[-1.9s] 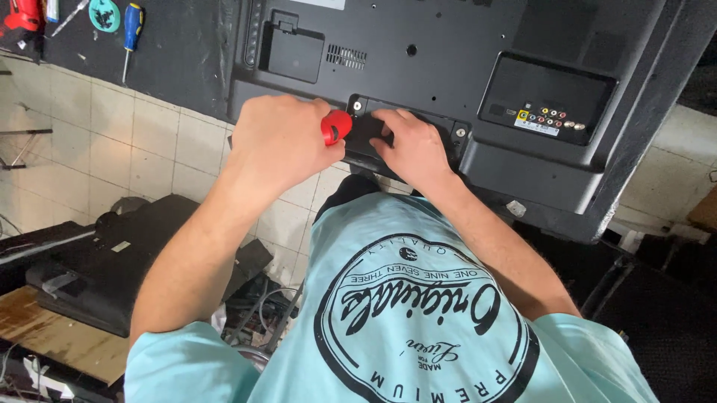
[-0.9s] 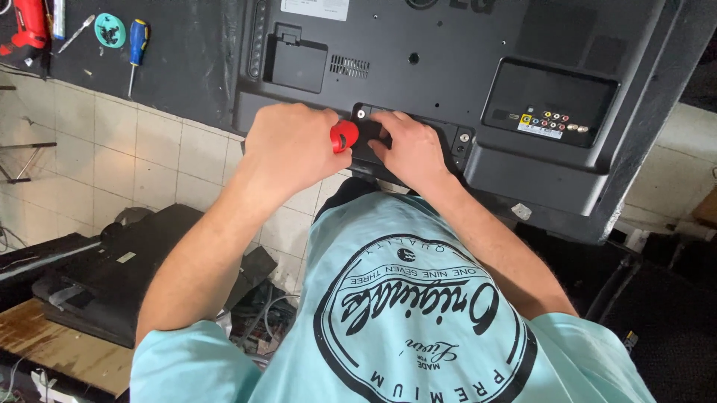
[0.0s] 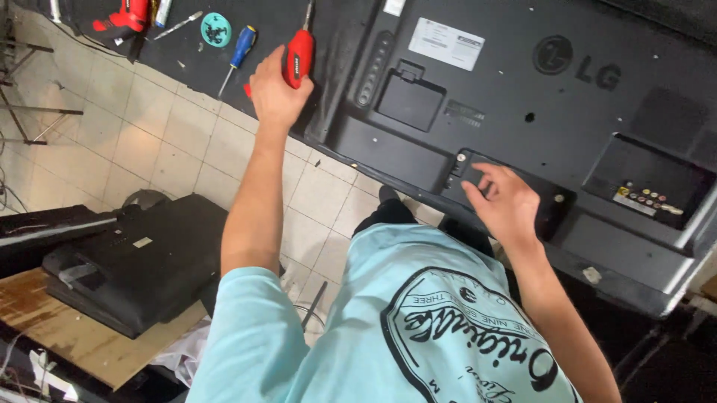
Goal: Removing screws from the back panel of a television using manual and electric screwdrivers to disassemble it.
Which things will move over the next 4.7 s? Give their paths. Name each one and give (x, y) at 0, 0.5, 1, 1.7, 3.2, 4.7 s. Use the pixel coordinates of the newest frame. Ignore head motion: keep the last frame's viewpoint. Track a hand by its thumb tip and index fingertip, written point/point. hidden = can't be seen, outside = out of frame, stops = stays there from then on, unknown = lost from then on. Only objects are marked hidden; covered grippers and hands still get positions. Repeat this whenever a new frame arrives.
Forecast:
blue and yellow screwdriver: (239, 54) (232, 21) (446, 164) (487, 198) (550, 203) (562, 207)
left hand: (304, 77)/(281, 49) (247, 47)/(240, 39) (457, 173)/(447, 155) (494, 206)/(488, 189) (557, 214)/(554, 194) (539, 205)/(520, 204)
right hand: (466, 182)/(473, 167) (463, 182)/(471, 168) (475, 203)/(480, 182) (509, 200)/(506, 191) (641, 222)/(627, 211) (595, 187)/(567, 206)

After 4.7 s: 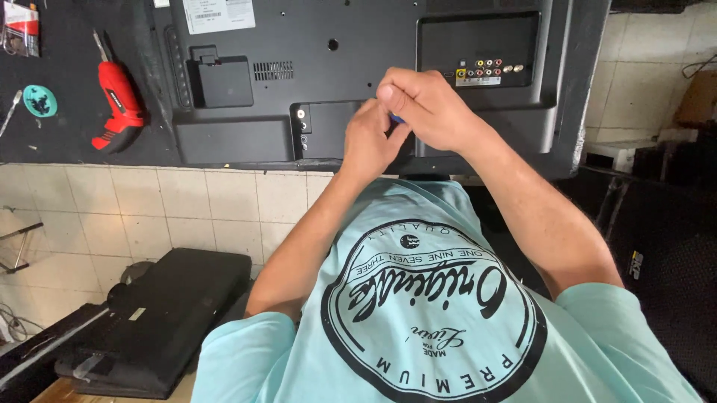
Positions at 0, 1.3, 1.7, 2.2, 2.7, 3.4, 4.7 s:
blue and yellow screwdriver: (395, 116) (382, 113) (316, 132) (296, 114) (376, 123) (334, 142) (6, 170)
left hand: (403, 121)/(384, 129) (408, 116)/(398, 122) (365, 123)/(354, 123) (320, 122)/(309, 96) (392, 127)/(388, 114) (359, 136)/(344, 126) (4, 156)/(1, 159)
right hand: (378, 87)/(385, 115) (429, 55)/(414, 80) (380, 101)/(376, 95) (441, 70)/(443, 56) (511, 140)/(511, 131) (385, 127)/(382, 98) outside

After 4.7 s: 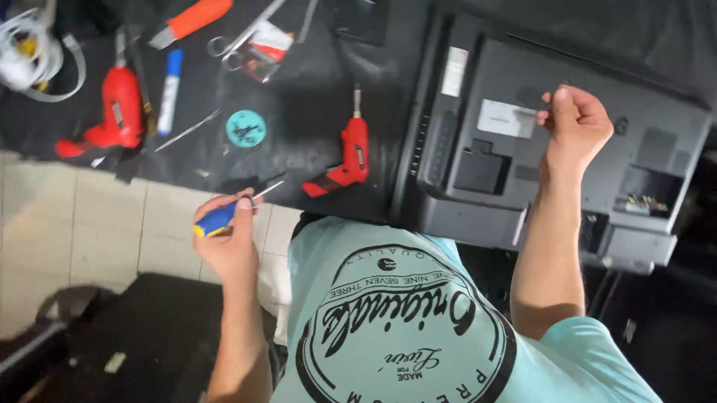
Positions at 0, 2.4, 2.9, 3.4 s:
blue and yellow screwdriver: (227, 213) (297, 124) (292, 134) (292, 134)
left hand: (245, 200)/(235, 201) (309, 147)/(310, 137) (303, 187)/(295, 188) (406, 180)/(390, 191)

